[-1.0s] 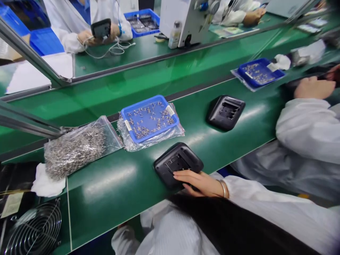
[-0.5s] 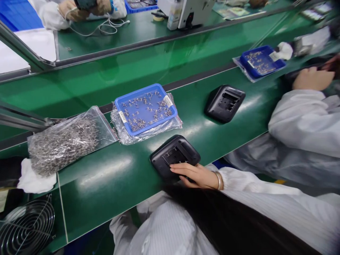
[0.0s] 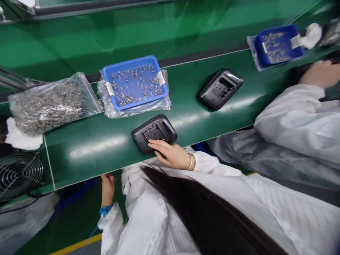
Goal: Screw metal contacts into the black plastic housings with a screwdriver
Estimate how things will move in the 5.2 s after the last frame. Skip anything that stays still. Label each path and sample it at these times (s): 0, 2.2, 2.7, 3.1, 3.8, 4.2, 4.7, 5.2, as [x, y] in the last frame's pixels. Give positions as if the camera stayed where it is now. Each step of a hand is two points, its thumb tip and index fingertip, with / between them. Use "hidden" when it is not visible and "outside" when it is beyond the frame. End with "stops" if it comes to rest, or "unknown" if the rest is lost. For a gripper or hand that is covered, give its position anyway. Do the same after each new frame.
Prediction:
black plastic housing: [154, 134] [152, 132] [149, 133] [155, 136] [154, 138] [153, 138] [153, 159] [87, 28]
small black screwdriver: hidden [168, 99] [156, 134] hidden hidden hidden [180, 124] [155, 123]
left hand: [118, 174]/[118, 176] [159, 128]/[154, 108] [158, 128]/[150, 108] [169, 159]/[162, 139] [183, 162]/[164, 139] [183, 162]/[164, 140] [152, 172]/[158, 162] [80, 38]/[82, 49]
right hand: [157, 153]/[149, 145] [168, 70]/[150, 76] [165, 162]/[140, 150] unknown

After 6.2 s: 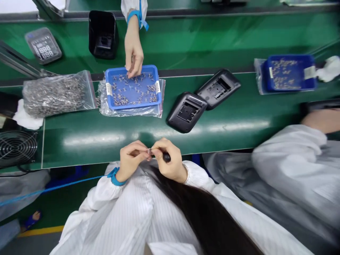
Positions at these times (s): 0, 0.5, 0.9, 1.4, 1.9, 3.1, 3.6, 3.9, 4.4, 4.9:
black plastic housing: [186, 113] [186, 113] [170, 128] [146, 143] [146, 143] [137, 143] [135, 143] [135, 144] [122, 118] [128, 29]
small black screwdriver: [166, 157] [174, 146] hidden hidden hidden [138, 131] [159, 142] [172, 148] [181, 142] [183, 139]
left hand: [151, 153]/[148, 153] [160, 138]/[155, 142] [151, 140]/[150, 142] [144, 138]/[142, 139] [143, 138]/[143, 137] [145, 138]/[147, 123] [145, 138]/[146, 123] [144, 153]/[138, 130] [118, 130]/[111, 117] [131, 34]/[121, 25]
right hand: [155, 150]/[153, 152] [165, 139]/[163, 137] [165, 144]/[160, 133] [143, 164]/[135, 153] [143, 165]/[136, 154] [151, 106]/[145, 119] unknown

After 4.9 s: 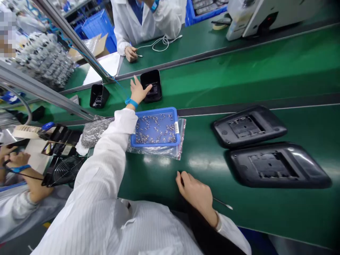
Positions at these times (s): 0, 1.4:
black plastic housing: [151, 86] [121, 105]
black plastic housing: [276, 166] [173, 195]
left hand: [155, 86]/[149, 80] [154, 203]/[153, 202]

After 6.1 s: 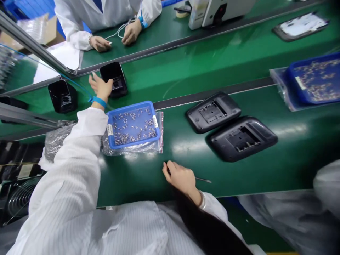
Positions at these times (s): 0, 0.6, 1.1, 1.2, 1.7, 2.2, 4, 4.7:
black plastic housing: [114, 79] [103, 90] stops
black plastic housing: [242, 139] [242, 139] [237, 140] [223, 155] [157, 178] [153, 184] [178, 165] [183, 161]
small black screwdriver: [189, 176] [189, 183] hidden hidden hidden hidden [187, 194] [181, 183]
left hand: [118, 78]/[112, 72] [141, 119]/[141, 120] [141, 168]/[141, 171] [144, 170]/[144, 170] [148, 192]/[142, 186] [147, 206]/[149, 195] [168, 162]/[166, 158] unknown
right hand: [167, 162]/[172, 170] [164, 172]/[172, 176] [236, 157]/[236, 150] [211, 170]/[215, 158] [150, 199]/[144, 183] [151, 201]/[146, 196] [167, 185]/[155, 180] [182, 183]/[159, 174]

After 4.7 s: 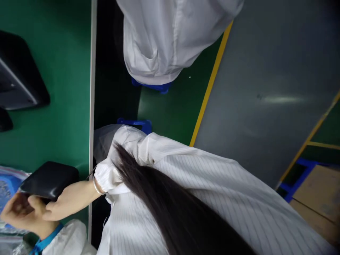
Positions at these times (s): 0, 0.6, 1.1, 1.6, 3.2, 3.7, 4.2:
black plastic housing: [49, 181] [50, 178] [52, 193] [49, 207] [43, 219] [55, 217] hidden
small black screwdriver: [90, 175] hidden hidden hidden hidden hidden [77, 172]

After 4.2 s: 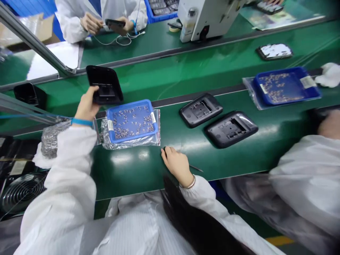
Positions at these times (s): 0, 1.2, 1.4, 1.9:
black plastic housing: [232, 129] [232, 129] [223, 130] [171, 157]
small black screwdriver: [186, 165] [186, 155] hidden hidden
right hand: [164, 150]/[168, 154] [178, 150]/[181, 154] [214, 139]/[216, 133] [167, 181]/[161, 166]

